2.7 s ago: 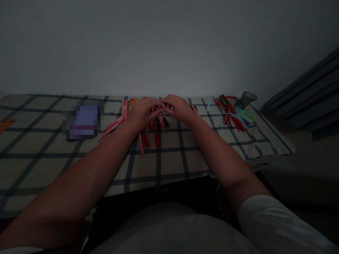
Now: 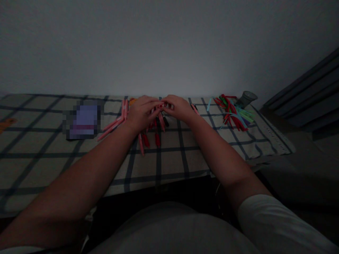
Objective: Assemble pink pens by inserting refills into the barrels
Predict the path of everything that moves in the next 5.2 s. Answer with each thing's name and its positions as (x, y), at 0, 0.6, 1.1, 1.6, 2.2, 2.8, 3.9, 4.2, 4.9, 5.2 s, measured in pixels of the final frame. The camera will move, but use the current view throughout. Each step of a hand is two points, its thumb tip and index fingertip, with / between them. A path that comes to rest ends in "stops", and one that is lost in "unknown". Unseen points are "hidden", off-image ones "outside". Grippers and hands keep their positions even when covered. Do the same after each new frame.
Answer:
pink pen barrel: (158, 106) (158, 102) (156, 100) (156, 102) (154, 102) (151, 101) (158, 109) (158, 108) (155, 105) (155, 105)
pink pen tip section: (165, 104) (172, 109) stops
white pen refill: hidden (174, 114) (171, 113) (169, 114) (170, 109) (161, 105) (163, 109) (162, 108) (162, 104) (162, 103)
left hand: (160, 109)/(163, 105) (159, 105)/(162, 99) (157, 102)/(161, 100) (157, 103)/(160, 102) (154, 104)/(157, 101) (152, 102)/(155, 100) (159, 109)/(163, 108) (159, 109)/(162, 107) (158, 107)/(158, 105) (158, 107)/(159, 106)
right hand: (162, 109)/(158, 106) (170, 111)/(176, 116) (176, 116)/(177, 119) (177, 116)/(177, 119) (175, 115)/(177, 116) (171, 110)/(170, 111) (166, 111)/(164, 112) (162, 110)/(163, 111) (167, 105)/(165, 106) (167, 103)/(166, 105)

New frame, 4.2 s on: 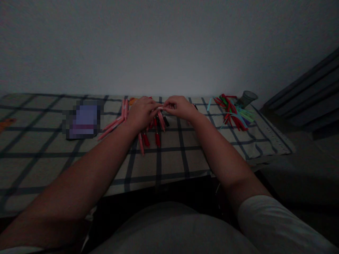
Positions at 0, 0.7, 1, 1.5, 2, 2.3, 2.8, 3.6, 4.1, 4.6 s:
right hand: (162, 109)/(163, 110) (167, 105)/(165, 106) (168, 103)/(166, 104) (166, 105)/(164, 106) (170, 102)/(167, 102) (173, 111)/(171, 111) (172, 111)/(172, 113) (170, 111)/(174, 116) (171, 104)/(168, 105) (169, 104)/(167, 104)

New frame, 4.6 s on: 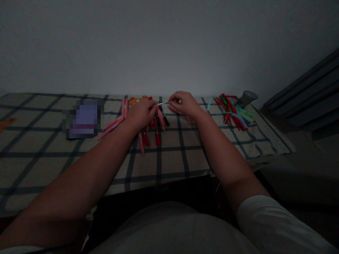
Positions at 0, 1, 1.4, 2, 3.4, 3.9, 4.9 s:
right hand: (170, 104)/(167, 104) (169, 105)/(167, 105) (169, 104)/(167, 105) (170, 105)/(167, 106) (168, 107)/(165, 108) (168, 108)/(165, 109) (170, 110)/(171, 114)

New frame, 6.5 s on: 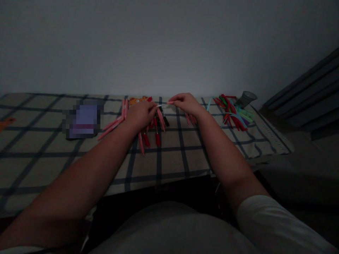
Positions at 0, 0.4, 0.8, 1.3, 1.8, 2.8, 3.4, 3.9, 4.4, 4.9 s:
pink pen tip section: (171, 102) (170, 103) (171, 103) (170, 104) (170, 104) (174, 107) (175, 111) hidden hidden hidden
right hand: (170, 103)/(167, 103) (170, 105)/(167, 105) (171, 104)/(167, 105) (171, 105)/(166, 105) (171, 105)/(166, 105) (176, 107)/(172, 108) (173, 112)/(175, 114) (169, 112)/(166, 111) (171, 110)/(168, 111) (170, 107)/(166, 107)

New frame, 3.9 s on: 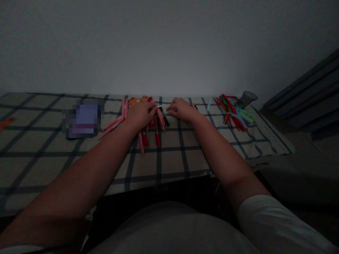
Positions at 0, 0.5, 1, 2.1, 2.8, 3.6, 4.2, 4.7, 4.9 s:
pink pen tip section: hidden hidden hidden hidden hidden (175, 111) (176, 111) (172, 104) (172, 105)
right hand: (169, 112)/(166, 111) (171, 110)/(168, 111) (170, 107)/(166, 107) (172, 108)/(167, 107) (168, 108)/(164, 109) (169, 104)/(167, 104) (172, 111)/(176, 113) (169, 105)/(171, 105) (168, 107)/(170, 106)

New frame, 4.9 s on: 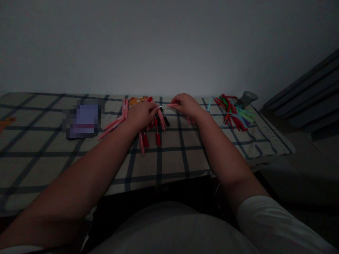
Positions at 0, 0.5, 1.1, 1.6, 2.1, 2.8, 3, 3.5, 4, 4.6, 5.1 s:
pink pen tip section: (173, 105) (173, 104) (172, 105) (172, 105) (170, 106) (165, 107) stops
right hand: (169, 107)/(170, 106) (170, 107)/(169, 106) (170, 107)/(170, 106) (170, 108)/(168, 106) (166, 108)/(167, 107) (162, 109)/(162, 109) (162, 108)/(162, 108) (161, 108)/(163, 108) (159, 109)/(162, 109) (159, 109)/(161, 109) (161, 107)/(162, 109)

